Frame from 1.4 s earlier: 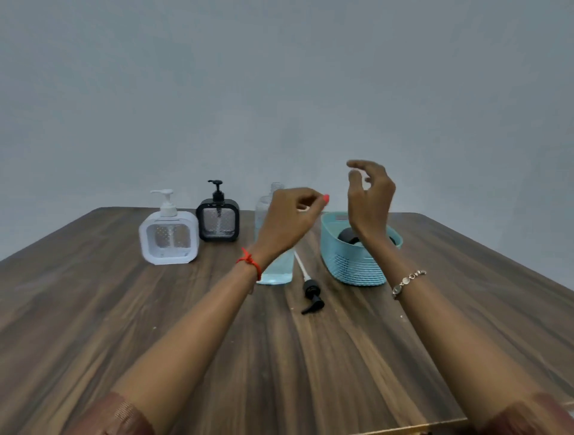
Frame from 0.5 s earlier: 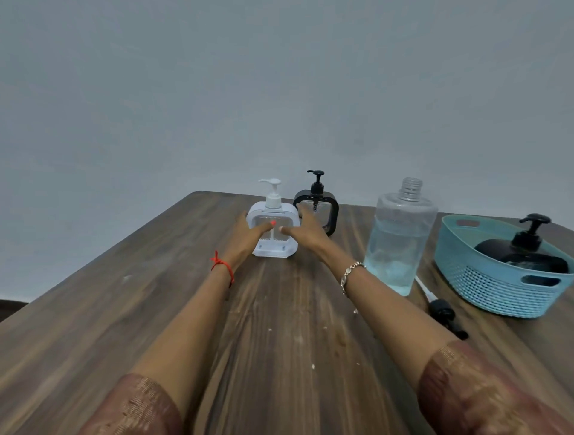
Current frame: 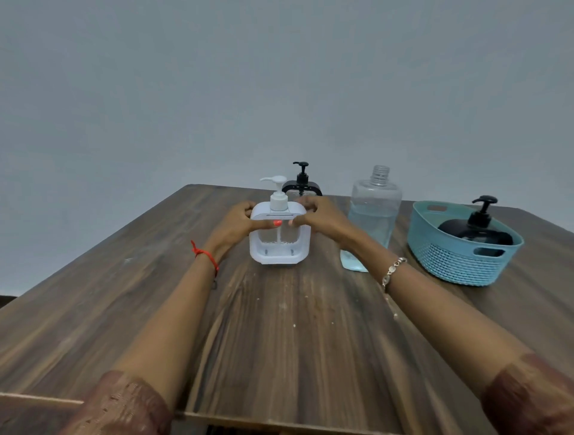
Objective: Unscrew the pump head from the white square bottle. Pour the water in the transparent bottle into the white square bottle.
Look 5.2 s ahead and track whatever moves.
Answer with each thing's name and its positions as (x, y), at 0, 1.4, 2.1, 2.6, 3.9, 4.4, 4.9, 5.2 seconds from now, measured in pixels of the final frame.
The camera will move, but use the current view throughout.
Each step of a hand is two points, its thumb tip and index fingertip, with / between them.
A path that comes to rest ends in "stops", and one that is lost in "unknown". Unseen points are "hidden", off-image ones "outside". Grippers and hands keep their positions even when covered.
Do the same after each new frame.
white square bottle: (280, 233) (307, 245) (281, 241) (271, 220) (308, 205) (307, 207) (314, 209) (316, 210)
white pump head: (278, 197) (312, 196) (375, 153) (307, 276) (269, 264) stops
tall transparent bottle: (372, 220) (372, 220) (372, 220) (372, 220) (376, 202) (377, 200) (390, 199) (392, 196)
left hand: (283, 226)/(270, 211) (307, 230)/(298, 213) (281, 227)/(270, 213) (272, 205)/(258, 192) (315, 197)/(290, 183) (319, 203)/(289, 190) (326, 206)/(295, 192) (328, 208)/(296, 193)
right hand: (288, 221)/(291, 204) (320, 196)/(320, 183) (358, 164)/(366, 140) (320, 279)/(292, 263) (344, 195)/(371, 156) (352, 208)/(361, 163) (357, 211)/(360, 163) (360, 210)/(359, 163)

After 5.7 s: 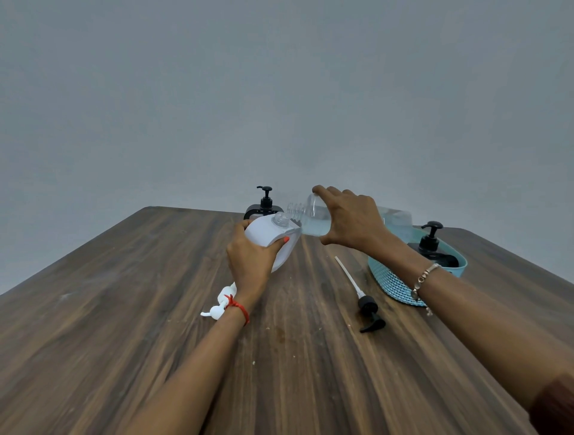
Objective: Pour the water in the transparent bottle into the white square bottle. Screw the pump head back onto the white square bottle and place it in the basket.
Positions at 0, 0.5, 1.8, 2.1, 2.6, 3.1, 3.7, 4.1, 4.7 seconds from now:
white square bottle: (275, 239) (275, 240) (276, 242) (276, 243) (276, 244) (277, 248) (268, 247) (264, 247) (238, 238)
tall transparent bottle: (348, 221) (349, 219) (350, 220) (350, 221) (350, 220) (341, 224) (333, 228) (323, 242) (334, 252)
left hand: (287, 233)/(254, 219) (287, 234)/(254, 220) (287, 235)/(253, 221) (287, 234)/(253, 222) (287, 235)/(254, 222) (289, 238)/(257, 225) (277, 231)/(252, 223) (271, 232)/(250, 224) (243, 222)/(220, 216)
right hand: (320, 235)/(314, 189) (322, 233)/(315, 188) (322, 234)/(315, 189) (322, 234)/(315, 189) (323, 234)/(315, 188) (313, 234)/(316, 188) (317, 219)/(335, 193) (314, 236)/(326, 208) (280, 272)/(264, 267)

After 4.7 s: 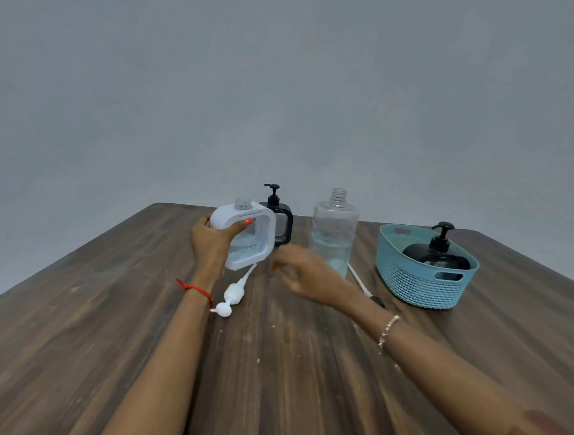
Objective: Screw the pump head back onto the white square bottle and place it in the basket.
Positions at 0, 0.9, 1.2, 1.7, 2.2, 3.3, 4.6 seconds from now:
white square bottle: (245, 235) (279, 239) (290, 246) (294, 249) (299, 251) (304, 255) (417, 190)
white pump head: (234, 293) (343, 132) (331, 151) (303, 203) (310, 204) (312, 205) (433, 149)
left hand: (250, 219)/(228, 213) (283, 224)/(264, 211) (296, 231)/(276, 215) (299, 232)/(281, 219) (304, 234)/(288, 219) (311, 239)/(292, 226) (401, 180)/(398, 164)
right hand: (286, 270)/(271, 265) (332, 138)/(333, 130) (317, 158)/(321, 150) (313, 198)/(317, 213) (303, 212)/(304, 196) (291, 212)/(303, 222) (437, 183)/(434, 158)

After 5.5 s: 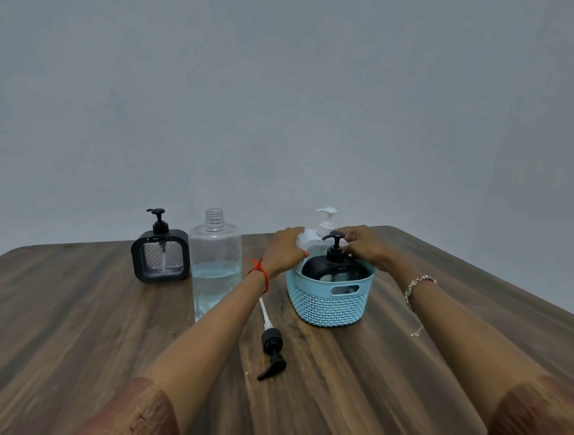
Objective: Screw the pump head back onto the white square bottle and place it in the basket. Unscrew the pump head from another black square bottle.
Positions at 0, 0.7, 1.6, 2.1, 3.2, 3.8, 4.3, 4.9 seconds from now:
white square bottle: (317, 242) (314, 254) (306, 257) stops
white pump head: (327, 224) (323, 239) stops
black square bottle: (161, 257) (161, 257) (161, 257) (157, 255) (119, 322) (141, 354) stops
black pump head: (160, 224) (160, 224) (160, 224) (158, 225) (127, 259) (143, 279) (146, 287) (139, 286)
left hand: (308, 254)/(305, 232) (292, 263)/(294, 258) (101, 220)/(92, 203) (156, 251)/(146, 254) (129, 304)/(117, 279) (140, 336)/(126, 321) (149, 338)/(139, 310) (147, 333)/(130, 307)
right hand: (346, 253)/(331, 240) (344, 247)/(345, 247) (157, 220)/(144, 195) (151, 260)/(190, 239) (82, 277)/(117, 284) (147, 298)/(144, 266) (145, 301)/(145, 256) (108, 307)/(145, 294)

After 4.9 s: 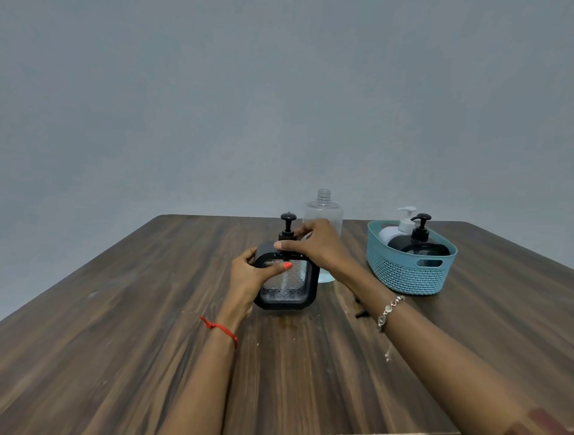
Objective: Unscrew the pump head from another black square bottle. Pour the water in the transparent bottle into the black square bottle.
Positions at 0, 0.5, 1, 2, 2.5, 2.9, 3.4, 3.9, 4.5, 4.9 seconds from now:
tall transparent bottle: (323, 235) (323, 235) (323, 235) (321, 239) (323, 242) (338, 226) (343, 220) (347, 218) stops
black square bottle: (285, 278) (269, 276) (242, 266) (265, 248) (273, 242) (273, 245) (274, 245) (275, 245) (278, 247) (279, 249)
black pump head: (287, 235) (315, 197) (302, 304) stops
left hand: (290, 266)/(276, 250) (275, 263)/(259, 251) (244, 253)/(222, 249) (264, 239)/(250, 231) (276, 234)/(259, 226) (279, 237)/(260, 230) (283, 238)/(262, 232) (283, 240)/(261, 231) (286, 242)/(264, 236) (286, 243)/(264, 235)
right hand: (273, 244)/(288, 242) (308, 208)/(311, 193) (312, 302)/(289, 292) (316, 233)/(335, 209) (308, 229)/(326, 213) (312, 228)/(324, 189) (325, 224)/(316, 189) (331, 224)/(314, 191) stops

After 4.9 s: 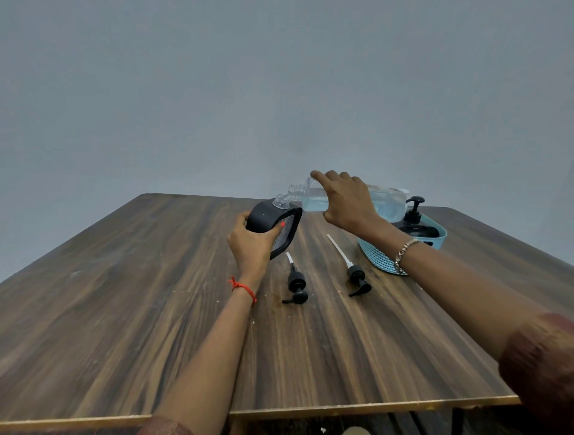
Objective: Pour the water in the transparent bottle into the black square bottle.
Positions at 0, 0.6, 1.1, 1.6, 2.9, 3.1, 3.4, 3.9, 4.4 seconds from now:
tall transparent bottle: (348, 198) (348, 198) (347, 197) (347, 196) (349, 200) (343, 200) (330, 205) (321, 223) (320, 221)
black square bottle: (274, 228) (275, 229) (274, 229) (274, 230) (275, 232) (275, 232) (271, 232) (268, 233) (264, 233)
left hand: (282, 222)/(259, 214) (282, 222)/(260, 214) (282, 222)/(260, 214) (282, 222)/(260, 215) (285, 223)/(263, 217) (283, 223)/(261, 216) (279, 223)/(257, 217) (273, 223)/(253, 217) (265, 222)/(250, 214)
right hand: (332, 205)/(314, 171) (333, 205)/(314, 172) (332, 203)/(313, 171) (333, 203)/(313, 171) (332, 204)/(313, 172) (326, 203)/(312, 170) (306, 199)/(319, 167) (318, 214)/(320, 189) (323, 234)/(309, 220)

